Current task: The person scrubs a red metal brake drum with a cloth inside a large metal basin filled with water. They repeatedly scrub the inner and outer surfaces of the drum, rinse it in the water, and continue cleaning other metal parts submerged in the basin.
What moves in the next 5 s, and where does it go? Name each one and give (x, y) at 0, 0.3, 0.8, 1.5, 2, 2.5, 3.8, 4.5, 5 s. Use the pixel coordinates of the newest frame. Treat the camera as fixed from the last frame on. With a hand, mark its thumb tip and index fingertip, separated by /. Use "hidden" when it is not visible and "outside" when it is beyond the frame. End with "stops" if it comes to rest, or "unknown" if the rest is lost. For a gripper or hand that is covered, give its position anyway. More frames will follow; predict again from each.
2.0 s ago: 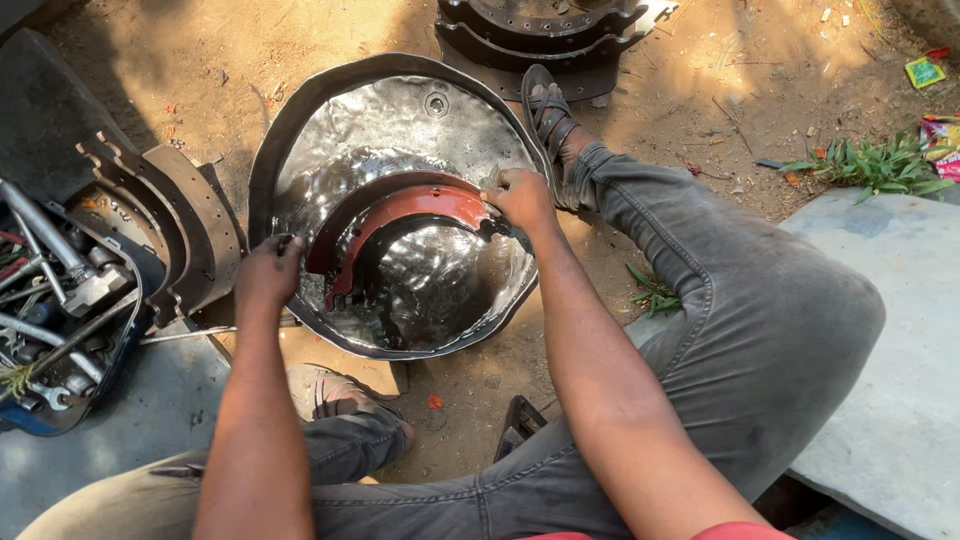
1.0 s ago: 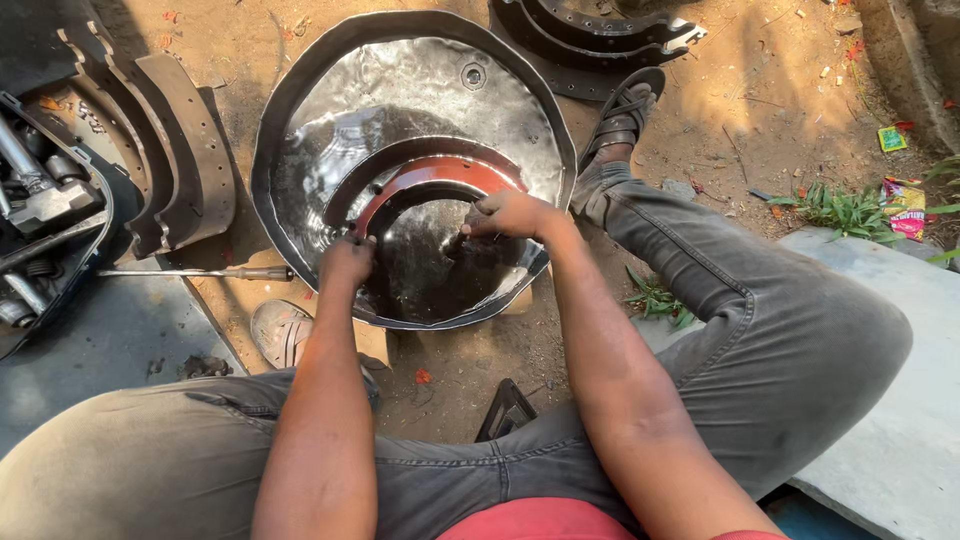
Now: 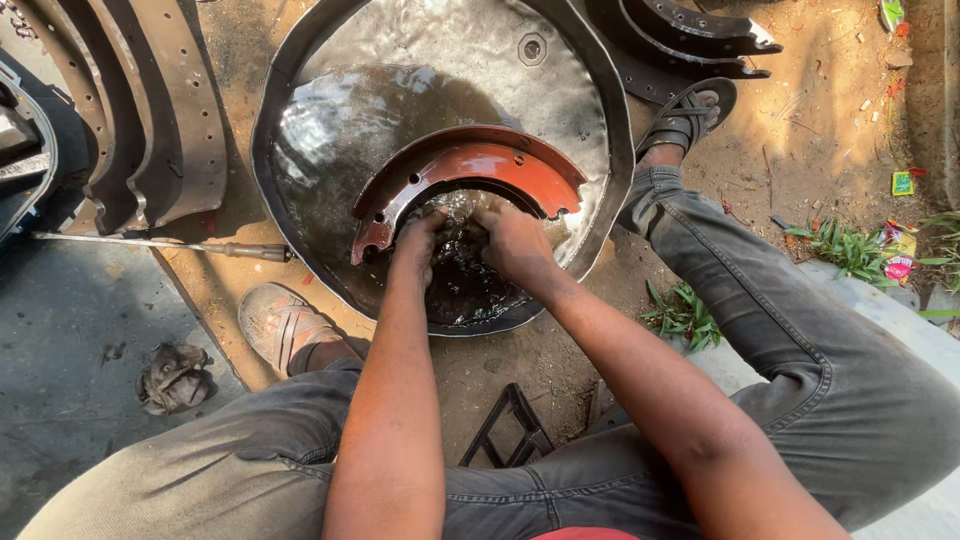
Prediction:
red curved metal brake shoe: (468, 156) (463, 156) (445, 156) (462, 161) (472, 160) (481, 157) (484, 155) (480, 154) (473, 158)
dark wet scrubbing cloth: (465, 233) (455, 125) (499, 152) (541, 179) (552, 188) (569, 199) (574, 199) (493, 276) (494, 280)
left hand: (443, 209)/(447, 208) (402, 185)/(425, 189) (392, 183)/(439, 186) (393, 185)/(437, 188) (395, 184)/(433, 187) (403, 181)/(439, 186) (408, 180)/(440, 185) (454, 235)/(436, 245) (419, 267)/(399, 274)
right hand: (492, 247)/(480, 220) (447, 168)/(439, 155) (508, 151)/(505, 153) (570, 181)/(555, 171) (589, 198)/(569, 184) (576, 193)/(594, 179) (596, 203)/(599, 193) (514, 303)/(513, 287) (492, 285)/(508, 239)

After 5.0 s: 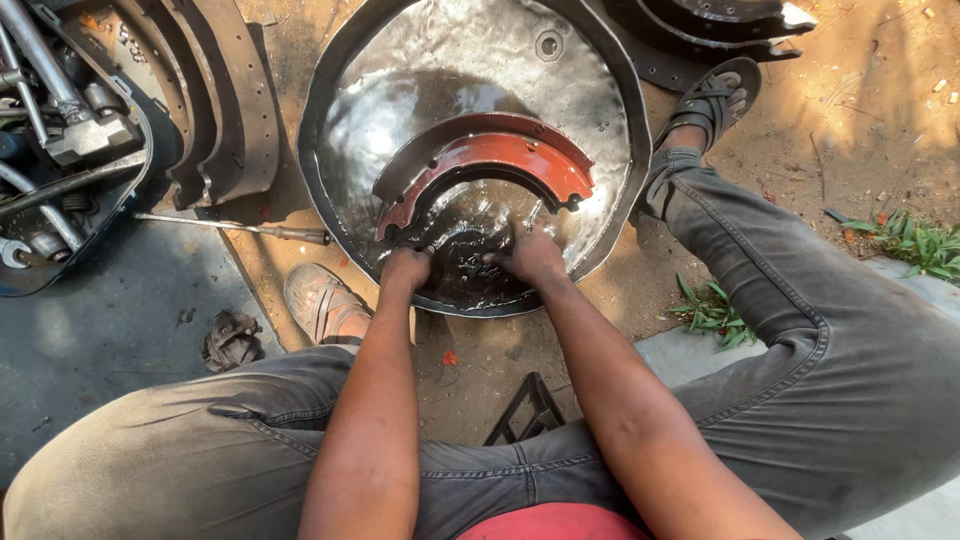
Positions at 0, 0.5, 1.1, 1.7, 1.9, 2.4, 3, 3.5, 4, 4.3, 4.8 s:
dark wet scrubbing cloth: (495, 258) (455, 191) (417, 170) (449, 222) (460, 228) (412, 155) (531, 159) (466, 128) (566, 108) (470, 150) (459, 169)
left hand: (430, 246)/(414, 254) (400, 242)/(405, 247) (371, 239)/(387, 226) (369, 222)/(384, 215) stops
right hand: (492, 262)/(509, 221) (463, 186)/(470, 176) (437, 203)/(417, 163) (458, 232)/(454, 212) (461, 259)/(451, 239) (407, 206)/(395, 168) (536, 195)/(540, 155) (464, 163)/(450, 127) (517, 154)/(539, 110) (434, 200)/(420, 147) (421, 220)/(410, 166)

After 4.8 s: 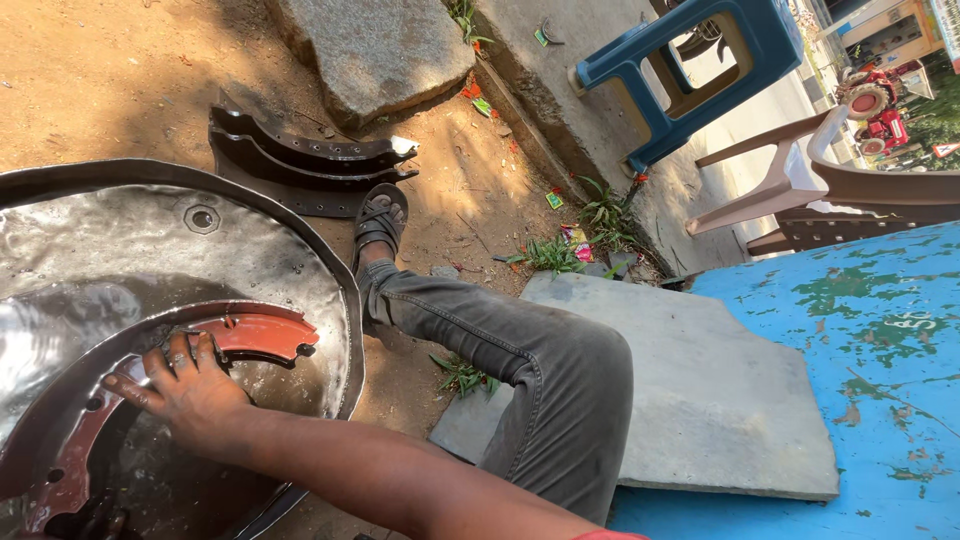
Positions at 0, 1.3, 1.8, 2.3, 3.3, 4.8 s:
red curved metal brake shoe: hidden (192, 298) (200, 307) (172, 289) (131, 299) (128, 288)
dark wet scrubbing cloth: (183, 348) (168, 475) (226, 437) (271, 407) (252, 395) (71, 397)
right hand: (159, 428)/(105, 376) (199, 487)/(183, 463) (315, 305)/(327, 276) (277, 235)/(296, 233) (246, 379)/(268, 359) (139, 411)/(79, 378)

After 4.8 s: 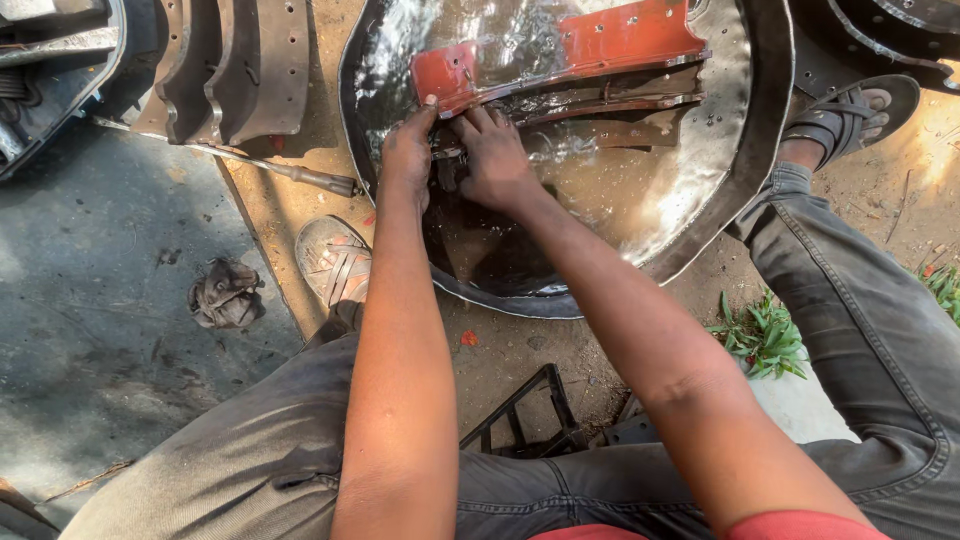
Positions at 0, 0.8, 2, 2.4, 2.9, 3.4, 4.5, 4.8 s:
dark wet scrubbing cloth: (458, 143) (495, 129) (507, 107) (511, 103) (513, 110) (572, 143) (550, 107) (458, 147)
right hand: (475, 184)/(462, 124) (511, 155)/(477, 111) (516, 146)/(489, 109) (516, 138)/(493, 109) (521, 144)/(499, 112) (579, 126)/(565, 88) (516, 157)/(531, 120) (471, 192)/(450, 133)

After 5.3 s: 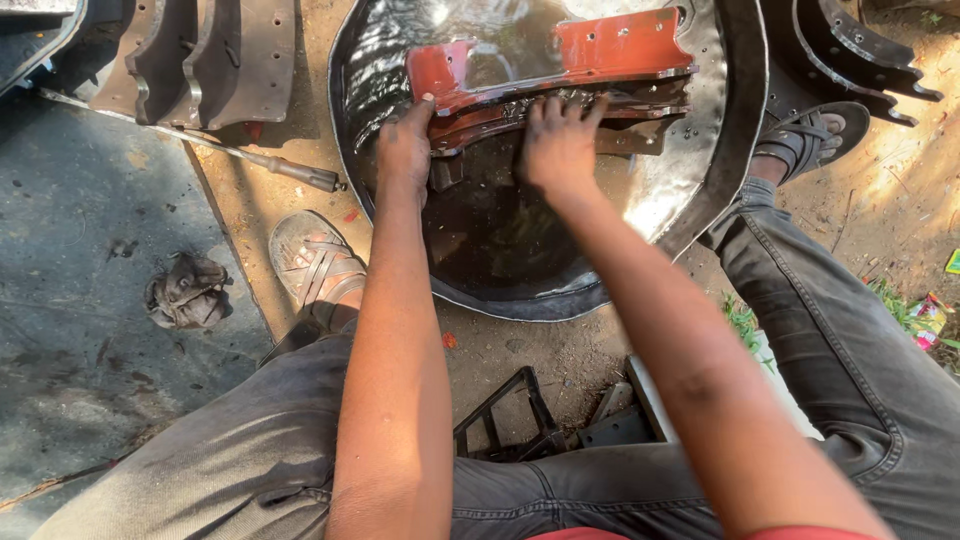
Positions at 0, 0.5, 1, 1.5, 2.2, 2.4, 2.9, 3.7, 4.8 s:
dark wet scrubbing cloth: (540, 117) (444, 143) (444, 145) (446, 150) (537, 196) (512, 115) (471, 119) (426, 108) (557, 191)
left hand: (427, 98)/(442, 106) (423, 97)/(438, 101) (425, 97)/(438, 103) (425, 98)/(442, 103) (425, 89)/(437, 97) (395, 82)/(426, 84) (407, 87)/(431, 89) (398, 87)/(431, 81) (395, 93)/(429, 93)
right hand: (535, 143)/(545, 104) (440, 182)/(433, 128) (436, 173)/(434, 129) (447, 170)/(448, 122) (526, 204)/(531, 174) (523, 135)/(528, 117) (460, 122)/(456, 110) (442, 84)/(436, 78) (588, 197)/(583, 182)

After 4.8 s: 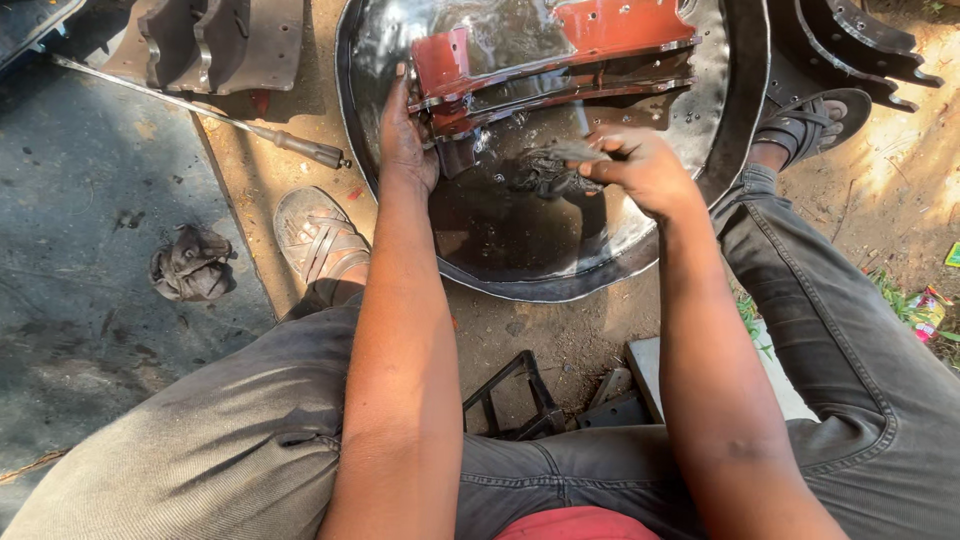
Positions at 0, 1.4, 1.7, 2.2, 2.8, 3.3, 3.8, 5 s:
dark wet scrubbing cloth: (555, 170) (571, 74) (596, 64) (576, 43) (590, 33) (500, 62) (485, 64) (532, 179)
left hand: (398, 71)/(431, 74) (427, 82)/(408, 77) (419, 83)/(407, 78) (418, 81)/(404, 84) (418, 83)/(406, 82) (419, 82)/(408, 73) (420, 79)/(410, 73) (421, 90)/(419, 77)
right hand: (584, 175)/(579, 161) (583, 63)/(578, 57) (622, 34)/(619, 32) (585, 50)/(587, 37) (588, 49)/(578, 31) (499, 74)/(497, 54) (492, 73)/(481, 65) (546, 196)/(542, 165)

